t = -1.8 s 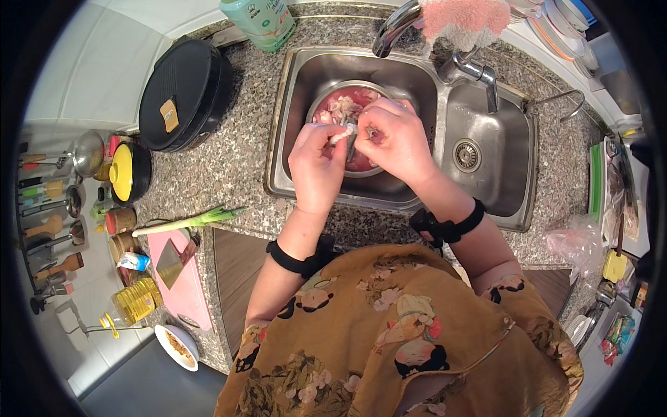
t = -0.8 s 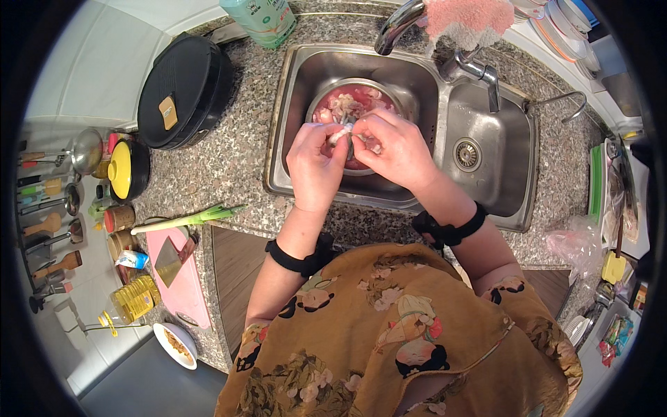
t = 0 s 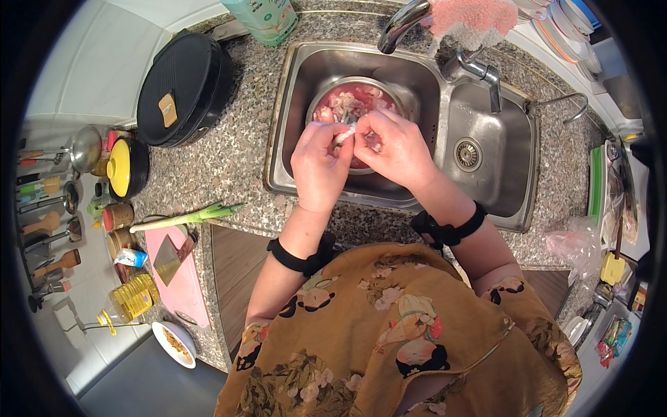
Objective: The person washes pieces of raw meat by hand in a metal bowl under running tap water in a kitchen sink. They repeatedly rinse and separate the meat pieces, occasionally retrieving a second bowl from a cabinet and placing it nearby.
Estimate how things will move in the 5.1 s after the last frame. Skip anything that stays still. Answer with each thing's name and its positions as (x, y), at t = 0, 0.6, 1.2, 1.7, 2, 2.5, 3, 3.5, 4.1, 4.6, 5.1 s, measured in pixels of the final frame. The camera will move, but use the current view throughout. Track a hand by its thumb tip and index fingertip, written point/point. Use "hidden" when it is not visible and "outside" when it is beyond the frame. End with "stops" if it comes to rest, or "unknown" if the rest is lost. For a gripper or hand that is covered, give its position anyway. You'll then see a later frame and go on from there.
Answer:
small pale piece of raw chicken: (345, 133) (347, 134) (347, 133) (350, 136) (350, 134) (343, 132) (326, 129) hidden hidden hidden hidden
left hand: (349, 137)/(345, 130) (350, 139)/(345, 132) (351, 137)/(347, 131) (352, 141)/(348, 134) (351, 139)/(347, 133) (337, 135)/(338, 125) (321, 127)/(323, 125) (335, 128)/(332, 132) (352, 124)/(354, 129) (352, 139)/(349, 123) (344, 128)/(346, 135)
right hand: (359, 140)/(370, 134) (361, 141)/(370, 131) (360, 141)/(370, 132) (359, 143)/(366, 132) (365, 140)/(373, 130) (387, 138)/(390, 135) (395, 104)/(395, 104) (365, 106)/(376, 102) (362, 114)/(364, 118) (372, 126)/(364, 123) (382, 120)/(382, 122)

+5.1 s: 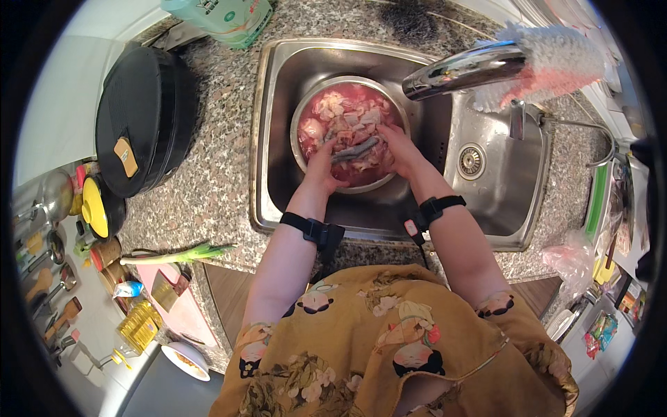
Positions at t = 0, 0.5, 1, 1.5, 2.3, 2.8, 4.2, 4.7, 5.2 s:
bunch of raw chicken pieces: (352, 138) (351, 142) (350, 142) (362, 144) (362, 149) (356, 147) (347, 138) stops
left hand: (336, 138)/(337, 142) (346, 143)/(348, 139) (337, 151)/(335, 140) (351, 141)/(342, 121) (338, 143)/(341, 131) (337, 153)/(334, 139) (330, 140)/(329, 133) (315, 122)/(324, 122) (319, 124)/(336, 128)
right hand: (379, 127)/(377, 126) (360, 136)/(356, 128) (373, 125)/(365, 119) (388, 106)/(356, 110) (380, 120)/(367, 116) (381, 121)/(381, 113) (364, 122)/(359, 118) (323, 115)/(332, 116) (347, 142)/(348, 134)

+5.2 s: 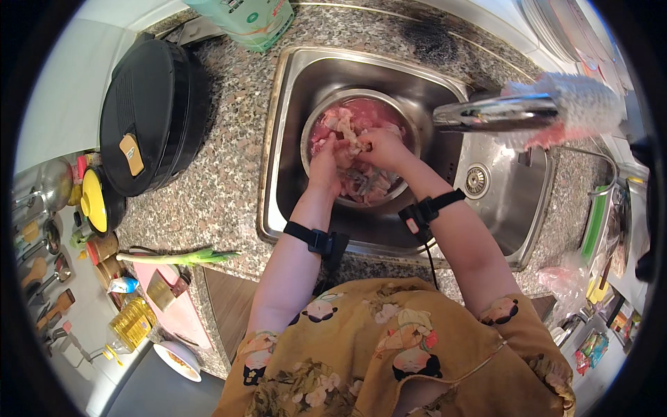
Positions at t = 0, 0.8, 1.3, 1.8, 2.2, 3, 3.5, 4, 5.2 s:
bunch of raw chicken pieces: (354, 151) (369, 163) (365, 169) (373, 176) (376, 172) (392, 183) (394, 226) (394, 226) hidden
left hand: (332, 136)/(348, 141) (358, 168)/(355, 143) (356, 171)/(357, 160) (354, 167)/(366, 166) (353, 170)/(356, 163) (337, 178)/(340, 140) (321, 179)/(327, 138) (495, 324)/(490, 325) (527, 316)/(521, 326)
right hand: (358, 155)/(359, 148) (390, 145)/(378, 141) (387, 152)/(377, 145) (382, 174)/(376, 157) (398, 158)/(378, 164) (364, 191)/(368, 162) (436, 274)/(443, 263) (488, 368)/(478, 373) (497, 403)/(490, 408)

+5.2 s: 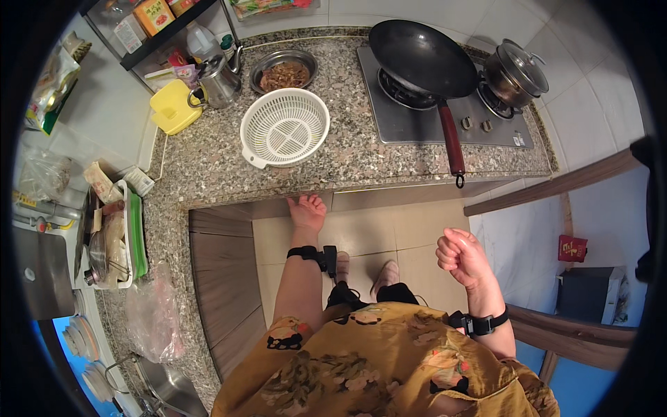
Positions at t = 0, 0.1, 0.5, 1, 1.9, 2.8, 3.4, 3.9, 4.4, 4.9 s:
empty stainless steel bowl: hidden hidden hidden hidden hidden (293, 144) (293, 154) (291, 189) (321, 325) outside
wood-grain cabinet door: (290, 205) (291, 205) (295, 202) (244, 256) outside stops
left hand: (286, 196)/(306, 192) (287, 196)/(307, 195) (278, 209)/(308, 200) (230, 286)/(255, 298) (333, 286)/(334, 294) (356, 260)/(358, 266) (354, 258)/(356, 265) (348, 319)/(350, 328) (369, 377)/(375, 387) outside
right hand: (449, 228)/(462, 248) (449, 219)/(462, 239) (432, 210)/(450, 222) (349, 231)/(363, 233) (312, 233)/(316, 229) (327, 157)/(323, 152) (317, 150)/(316, 151) (317, 194)/(320, 202) (336, 298)/(343, 294) (291, 410)/(296, 410)

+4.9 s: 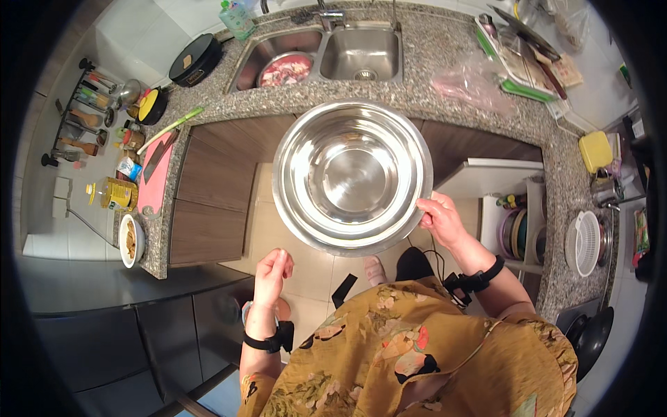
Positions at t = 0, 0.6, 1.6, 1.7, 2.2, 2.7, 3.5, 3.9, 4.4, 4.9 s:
empty stainless steel bowl: (352, 177) (295, 78) (259, 46) (264, 45) (266, 43) (274, 40) (268, 42) (265, 47) (283, 49) (337, 28)
chrome faucet lever: (343, 21) (343, 21) (365, 29) (359, 25) (350, 18) stops
left hand: (284, 250)/(287, 267) (267, 140)/(268, 146) (243, 69)/(242, 74) (249, 68)/(246, 73) (247, 71)/(250, 75) (261, 69)/(260, 73) (255, 70)/(256, 74) (246, 73)/(243, 77) (251, 77)/(249, 81) (302, 45)/(298, 55)
right hand: (418, 199)/(414, 204) (350, 84)/(354, 98) (362, 39)/(368, 41) (357, 35)/(361, 41) (300, 50)/(308, 59) (297, 39)/(302, 40) (322, 42)/(326, 45) (333, 43)/(337, 46) (386, 55)/(384, 57) (442, 112)/(439, 117)

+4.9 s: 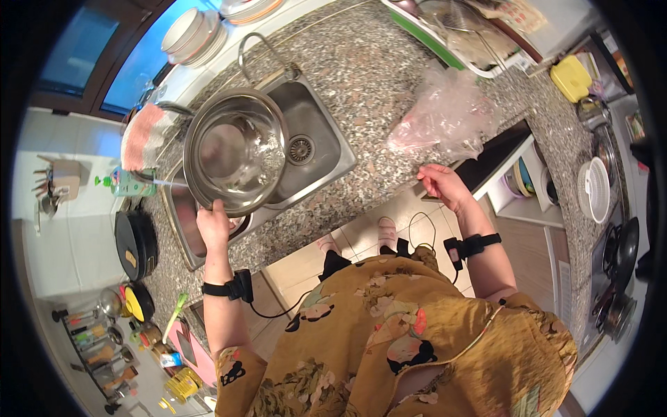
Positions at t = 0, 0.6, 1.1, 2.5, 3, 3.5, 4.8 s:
empty stainless steel bowl: (236, 152) (240, 117) (347, 85) (318, 78) stops
wood-grain cabinet door: (490, 162) (487, 164) (498, 181) (262, 237) stops
chrome faucet lever: (236, 108) (236, 108) (236, 108) (236, 108) (236, 108) (231, 108) (226, 121)
left hand: (218, 199)/(223, 208) (210, 180)/(211, 186) (318, 126)/(324, 132) (163, 181)/(175, 170) (179, 175)/(188, 172) (207, 204)/(205, 196) (215, 198)/(219, 192)
right hand: (420, 170)/(420, 179) (462, 166)/(458, 169) (506, 214)/(503, 218) (173, 166)/(169, 171) (172, 198)/(179, 190) (227, 118)/(235, 107) (225, 205)/(226, 192)

